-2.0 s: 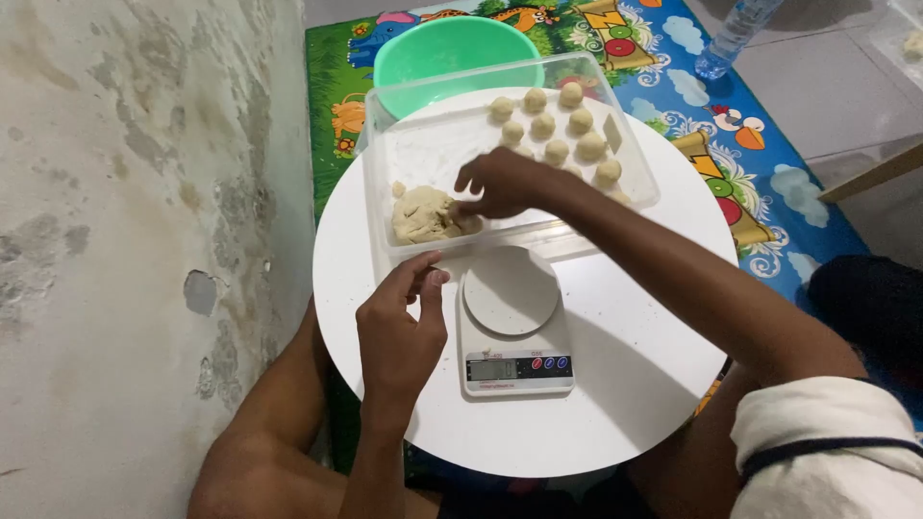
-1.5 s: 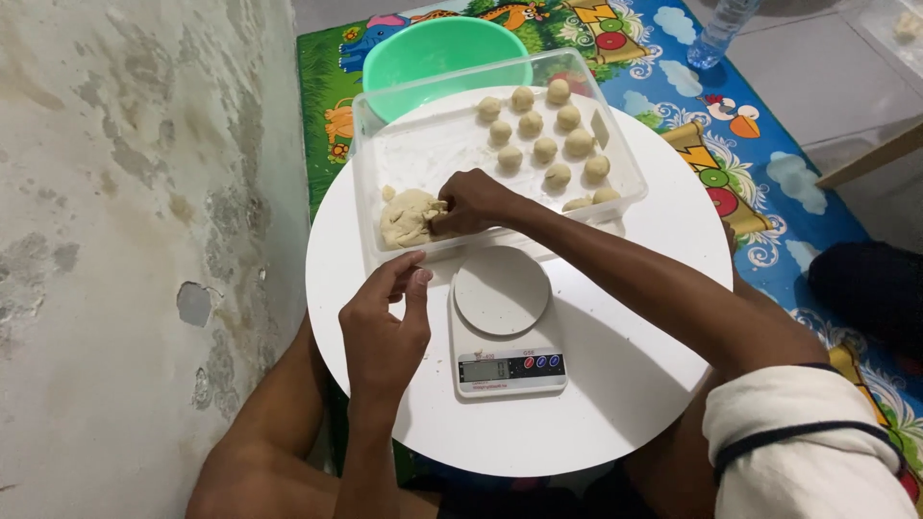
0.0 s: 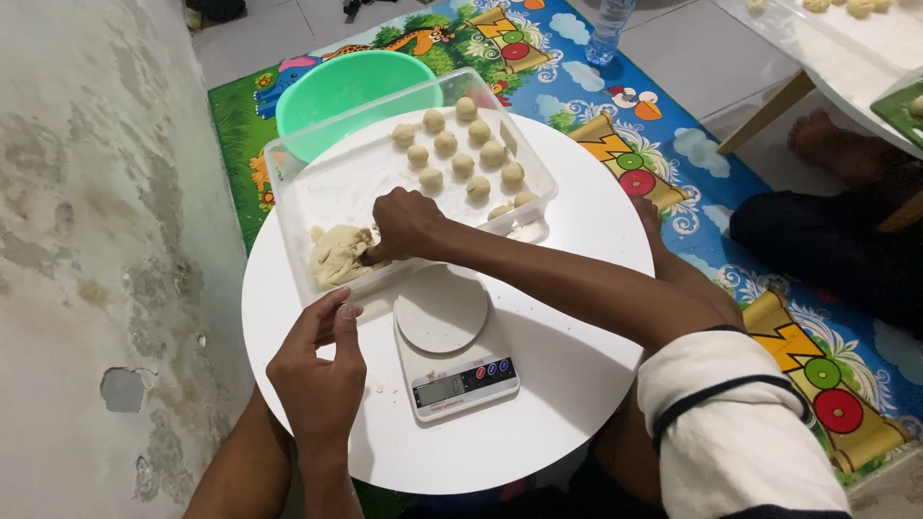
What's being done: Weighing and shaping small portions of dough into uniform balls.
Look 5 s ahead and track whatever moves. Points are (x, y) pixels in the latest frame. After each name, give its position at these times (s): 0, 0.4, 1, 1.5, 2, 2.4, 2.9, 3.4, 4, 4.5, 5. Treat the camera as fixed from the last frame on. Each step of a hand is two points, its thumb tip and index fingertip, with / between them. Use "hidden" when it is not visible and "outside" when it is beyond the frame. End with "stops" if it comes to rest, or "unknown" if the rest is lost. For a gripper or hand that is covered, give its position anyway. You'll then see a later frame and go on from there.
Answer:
small dough portion: hidden (379, 215) (397, 195) (417, 253) (436, 309) stops
left hand: (349, 316)/(344, 295) (342, 305)/(342, 290) (342, 304)/(342, 289) (355, 301)/(359, 288) (418, 352)/(413, 347) (421, 384)/(420, 360) (373, 326)/(375, 322) (333, 271)/(333, 266) (402, 275)/(349, 241) stops
right hand: (373, 259)/(398, 235) (361, 228)/(362, 208) (367, 199)/(359, 195) (386, 268)/(452, 291) (448, 294)/(428, 286) (449, 288)/(441, 280) (446, 281)/(448, 281) (449, 276)/(447, 276) (378, 227)/(365, 210) (377, 230)/(376, 232) (454, 289)/(438, 288)

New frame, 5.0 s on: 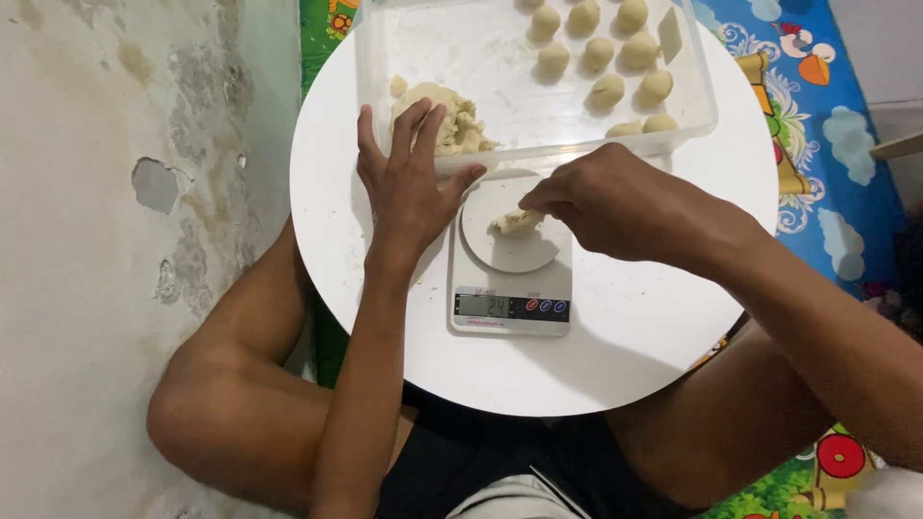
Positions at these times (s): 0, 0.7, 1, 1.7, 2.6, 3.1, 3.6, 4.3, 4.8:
small dough portion: (516, 222) (516, 222) (516, 222) (516, 222) (516, 222) (516, 222) (517, 210) (513, 194) (510, 181)
left hand: (488, 171)/(441, 113) (490, 169)/(444, 114) (489, 168)/(441, 114) (463, 223)/(487, 86) (424, 165)/(460, 139) (414, 173)/(488, 95) (461, 165)/(465, 106) (535, 248)/(536, 149) (515, 203)/(498, 160)
right hand: (552, 214)/(530, 206) (548, 191)/(533, 186) (560, 184)/(544, 176) (548, 195)/(528, 186) (566, 216)/(555, 219) (548, 238)/(514, 183) (526, 217)/(506, 195) (526, 162)/(523, 230) (546, 156)/(537, 124)

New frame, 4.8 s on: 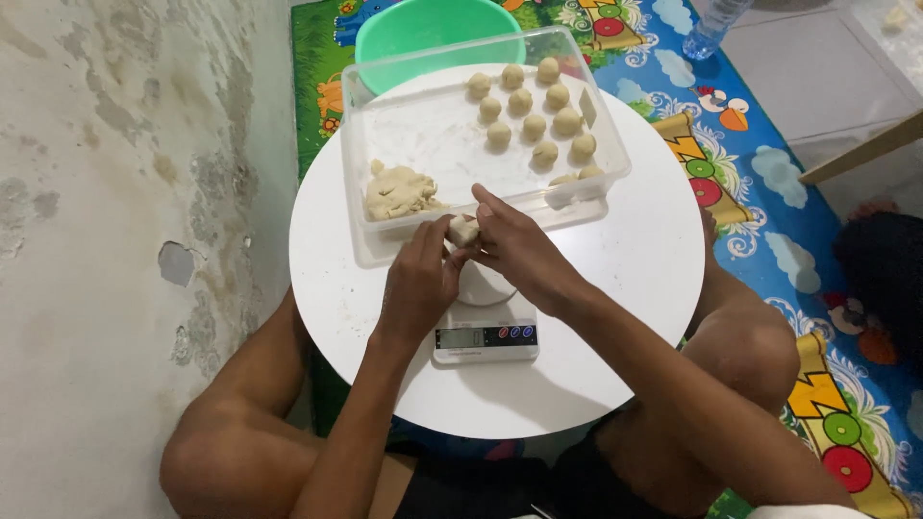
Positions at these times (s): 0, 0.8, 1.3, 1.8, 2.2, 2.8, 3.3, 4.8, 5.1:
left hand: (472, 249)/(455, 217) (434, 224)/(466, 266) (457, 252)/(480, 279) (443, 241)/(459, 255) (443, 235)/(476, 271) (437, 225)/(446, 278) (459, 236)/(462, 231) (445, 236)/(481, 232) (455, 243)/(477, 259)
right hand: (482, 207)/(480, 187) (454, 248)/(453, 211) (453, 231)/(474, 240) (449, 263)/(479, 237) (453, 232)/(476, 265) (451, 267)/(480, 241) (471, 258)/(493, 254) (457, 242)/(451, 224) (464, 226)/(440, 217)

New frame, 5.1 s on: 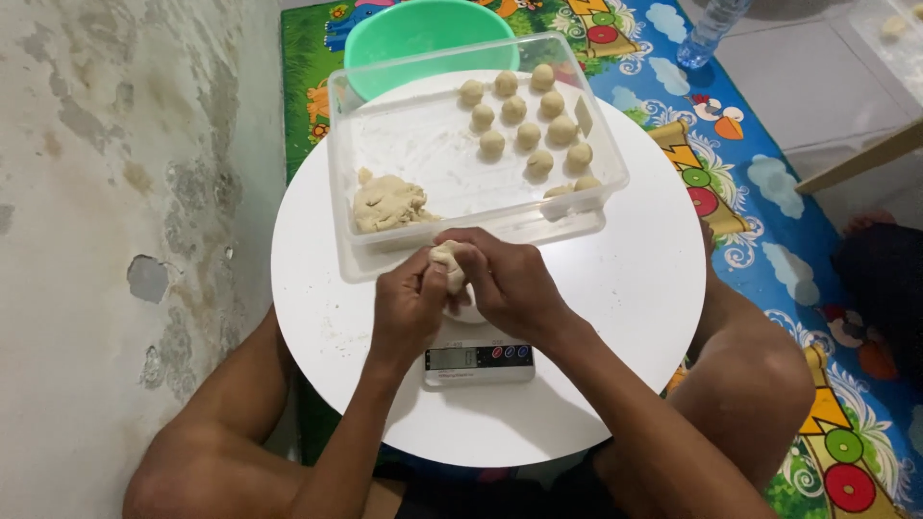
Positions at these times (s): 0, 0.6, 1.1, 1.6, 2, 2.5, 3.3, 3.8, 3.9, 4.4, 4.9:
left hand: (448, 262)/(470, 278) (438, 262)/(477, 253) (443, 267)/(467, 247) (447, 278)/(469, 250) (451, 266)/(454, 252) (453, 265)/(450, 273) (479, 292)/(461, 245) (468, 275)/(450, 257) (466, 282)/(451, 252) (442, 272)/(444, 246) (477, 277)/(448, 246)
right hand: (457, 246)/(432, 235) (450, 265)/(426, 244) (452, 252)/(424, 244) (448, 244)/(445, 256) (435, 267)/(451, 245) (443, 258)/(445, 283) (476, 298)/(485, 287) (442, 286)/(482, 268) (444, 273)/(492, 282) (444, 279)/(480, 308) (444, 237)/(454, 280)

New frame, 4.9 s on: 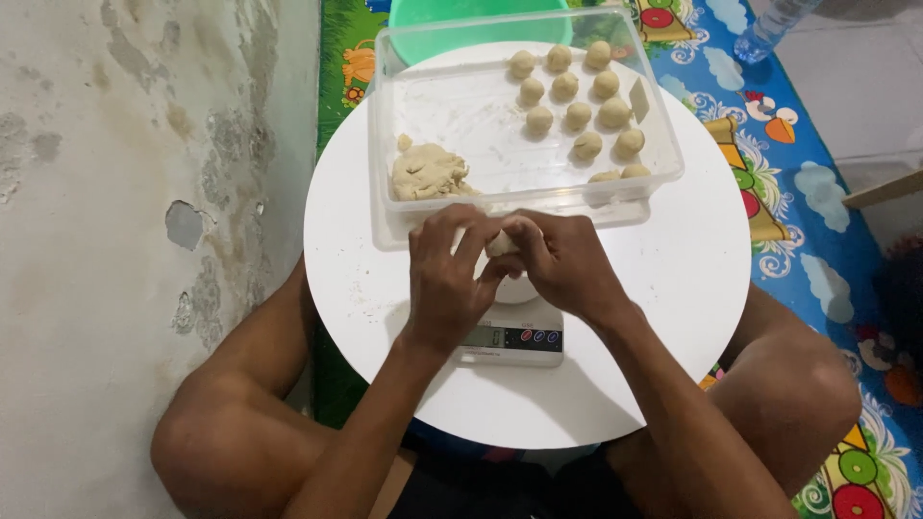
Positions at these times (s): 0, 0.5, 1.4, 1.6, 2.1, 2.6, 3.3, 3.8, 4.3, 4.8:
left hand: (530, 259)/(505, 224) (522, 250)/(497, 221) (525, 248)/(504, 227) (503, 241)/(474, 229) (535, 269)/(521, 207) (478, 224)/(510, 233) (496, 242)/(515, 260) (498, 232)/(531, 262) (523, 257)/(523, 284) (467, 219)/(489, 254)
right hand: (512, 213)/(508, 259) (566, 186)/(485, 242) (541, 190)/(479, 254) (525, 221)/(470, 267) (526, 216)/(513, 267) (494, 248)/(487, 281) (523, 228)/(545, 300) (509, 236)/(523, 241) (505, 238)/(476, 237) (504, 220)/(459, 203)

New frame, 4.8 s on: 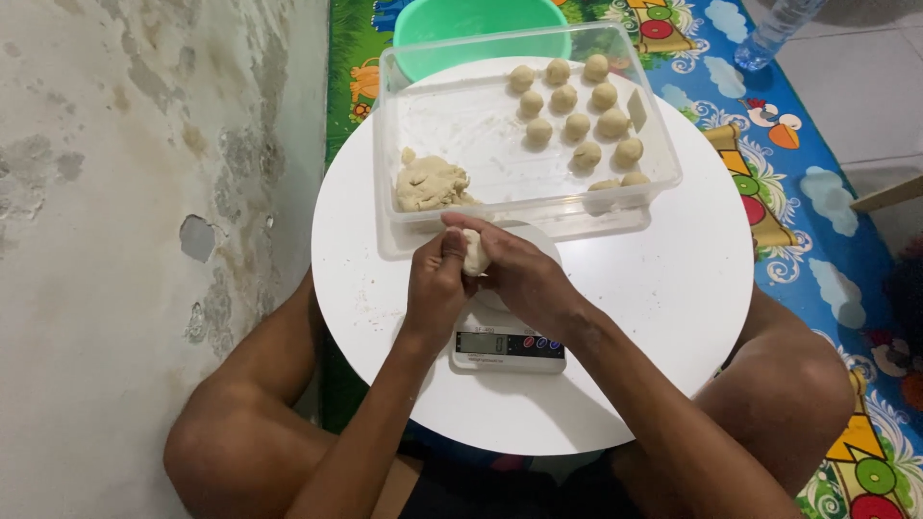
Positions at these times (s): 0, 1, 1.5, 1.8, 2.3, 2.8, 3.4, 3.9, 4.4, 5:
small dough portion: (473, 252) (458, 259) (488, 261) (478, 255) (475, 248) (483, 245) (491, 242) (476, 236) (496, 256) (487, 248)
left hand: (452, 227)/(476, 260) (444, 224)/(478, 253) (440, 237)/(517, 234) (482, 244)/(504, 244) (444, 225)/(490, 224) (475, 245)/(487, 224) (463, 249)/(499, 199) (460, 227)/(477, 201) (486, 244)/(483, 253) (481, 243)/(492, 254)
right hand: (484, 226)/(444, 212) (462, 297)/(465, 236) (476, 258)/(485, 264) (481, 271)/(474, 252) (476, 290)/(486, 192) (479, 253)/(474, 220) (485, 241)/(481, 234) (491, 243)/(464, 209) (479, 269)/(480, 235) (510, 222)/(496, 279)

